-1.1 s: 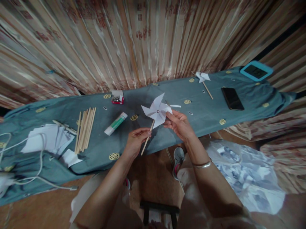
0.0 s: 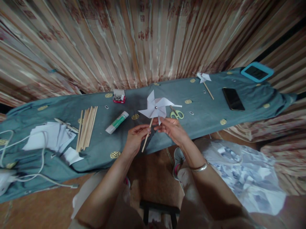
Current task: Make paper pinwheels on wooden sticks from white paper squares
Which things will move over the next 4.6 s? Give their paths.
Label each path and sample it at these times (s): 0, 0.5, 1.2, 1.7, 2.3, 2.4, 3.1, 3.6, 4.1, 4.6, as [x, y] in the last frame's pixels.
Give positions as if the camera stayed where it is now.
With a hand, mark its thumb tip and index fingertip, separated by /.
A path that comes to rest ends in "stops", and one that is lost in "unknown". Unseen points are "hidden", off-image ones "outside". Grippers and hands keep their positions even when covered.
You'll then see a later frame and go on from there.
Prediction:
white paper pinwheel head with thumbtack: [156, 107] [160, 111] [165, 116] [157, 121] [157, 121] [157, 121] [156, 121] [153, 118] stops
wooden stick: [148, 131] [149, 134] [152, 136] [147, 140] [148, 139] [148, 138] [147, 137] stops
left hand: [153, 129]/[150, 127] [154, 131]/[151, 130] [158, 134]/[155, 131] [159, 127]/[156, 128] [159, 125]/[153, 133] [159, 125]/[154, 132] [160, 122]/[155, 122] [157, 120]/[153, 121] [155, 119]/[152, 119] [156, 119]/[152, 118]
right hand: [159, 118]/[155, 122] [177, 105]/[170, 108] [170, 111]/[170, 111] [162, 117]/[162, 117] [161, 117]/[161, 116] [161, 117]/[161, 117] [160, 117]/[160, 113] [161, 111]/[160, 117] [155, 114]/[159, 118] [155, 115]/[159, 118]

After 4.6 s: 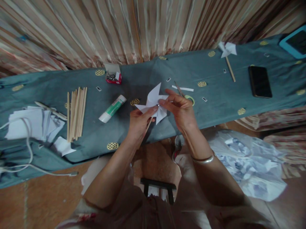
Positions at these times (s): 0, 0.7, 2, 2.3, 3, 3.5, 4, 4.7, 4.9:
white paper pinwheel head with thumbtack: [157, 106] [154, 105] [154, 105] [154, 105] [151, 102] [154, 100] [160, 93] [156, 89] [155, 88]
wooden stick: [147, 128] [145, 131] [145, 130] [145, 129] [144, 128] [146, 125] [150, 119] [148, 116] [148, 116]
left hand: [160, 107]/[156, 105] [160, 107]/[154, 106] [160, 108]/[154, 107] [159, 107]/[154, 106] [157, 105]/[152, 104] [159, 104]/[154, 104] [159, 113]/[157, 113] [156, 110]/[152, 111] [155, 110]/[151, 110]
right hand: [159, 102]/[164, 105] [156, 102]/[162, 108] [155, 106]/[158, 104] [154, 105]/[157, 103] [152, 101]/[154, 101] [154, 99]/[156, 95] [160, 91]/[163, 89] [165, 86]/[165, 89] [162, 90]/[164, 90]

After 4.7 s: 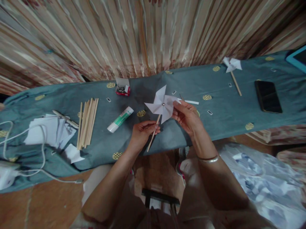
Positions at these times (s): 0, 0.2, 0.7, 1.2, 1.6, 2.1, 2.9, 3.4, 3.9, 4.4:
white paper pinwheel head with thumbtack: [163, 104] [162, 103] [162, 102] [165, 105] [163, 103] [164, 104] [168, 102] [174, 100] [168, 119] [163, 125]
wooden stick: [155, 129] [154, 129] [154, 128] [156, 130] [155, 129] [155, 129] [155, 124] [156, 122] [144, 116] [144, 122]
left hand: [162, 124]/[159, 124] [161, 124]/[157, 123] [161, 123]/[158, 122] [162, 126]/[158, 124] [161, 124]/[157, 123] [163, 125]/[159, 123] [163, 121]/[160, 124] [161, 121]/[159, 121] [157, 115]/[157, 119] [162, 127]/[159, 128]
right hand: [172, 102]/[171, 103] [169, 106]/[171, 105] [164, 110]/[166, 107] [170, 102]/[171, 106] [165, 105]/[166, 107] [166, 105]/[167, 105] [168, 102]/[169, 103] [176, 101]/[176, 100] [170, 122]/[168, 110] [164, 129]/[163, 116]

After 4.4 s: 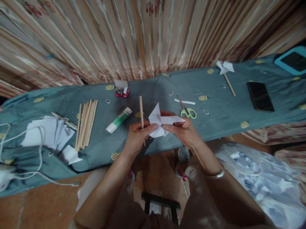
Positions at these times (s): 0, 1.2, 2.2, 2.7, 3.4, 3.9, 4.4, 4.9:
white paper pinwheel head with thumbtack: [161, 123] [158, 128] [158, 126] [158, 123] [159, 123] [160, 123] [162, 123] [164, 131]
wooden stick: [142, 121] [146, 132] [144, 128] [142, 122] [143, 121] [143, 121] [146, 122] [156, 124]
left hand: [160, 125]/[157, 127] [159, 125]/[153, 132] [161, 127]/[156, 130] [162, 123]/[158, 124] [162, 124]/[156, 127] [161, 126]/[158, 127] [160, 124]/[158, 130] [159, 127]/[155, 135]
right hand: [162, 127]/[161, 115] [159, 130]/[156, 122] [159, 128]/[156, 122] [159, 124]/[156, 118] [159, 125]/[157, 114] [159, 125]/[159, 113] [164, 125]/[164, 120] [170, 133]/[170, 133]

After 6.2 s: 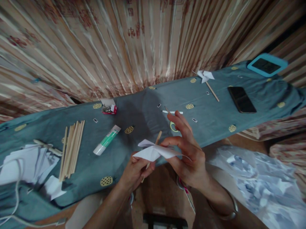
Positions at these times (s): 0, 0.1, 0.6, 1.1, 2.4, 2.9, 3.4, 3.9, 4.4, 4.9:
white paper pinwheel head with thumbtack: [155, 150] [155, 149] [156, 148] [156, 146] [160, 133] [157, 133] [157, 133] [156, 135] [154, 138] [151, 136]
wooden stick: [151, 157] [151, 157] [152, 156] [151, 157] [149, 156] [147, 158] [148, 156] [147, 160] [146, 165] [142, 167]
left hand: [154, 153]/[149, 169] [154, 152]/[147, 172] [153, 153]/[152, 174] [152, 153]/[156, 164] [154, 149]/[157, 157] [154, 150]/[155, 157] [154, 149]/[156, 155] [153, 152]/[154, 158] [152, 157]/[152, 167] [149, 156]/[150, 160]
right hand: [165, 148]/[160, 148] [165, 148]/[160, 148] [167, 147]/[161, 145] [166, 145]/[161, 145] [161, 134]/[160, 120] [157, 133]/[156, 127] [156, 134]/[160, 134] [157, 138]/[159, 137] [154, 140]/[153, 139] [154, 139]/[154, 140]

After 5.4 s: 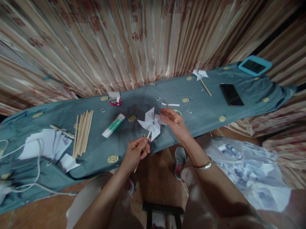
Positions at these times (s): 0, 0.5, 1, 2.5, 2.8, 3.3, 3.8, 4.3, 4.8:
white paper pinwheel head with thumbtack: [153, 123] [158, 118] [158, 115] [160, 113] [160, 113] stops
wooden stick: [143, 149] [147, 142] [148, 139] [150, 134] stops
left hand: [149, 137]/[151, 142] [153, 132]/[154, 139] [154, 129]/[156, 134] [156, 126]/[158, 130] [156, 126]/[158, 130] [155, 125]/[157, 130] stops
right hand: [159, 116]/[161, 111] [158, 115]/[159, 112] [159, 113]/[159, 110] [161, 106]/[163, 103] [161, 107]/[164, 104] [161, 107]/[163, 105] [160, 107]/[162, 106] [159, 110]/[160, 110] [158, 111]/[159, 111]

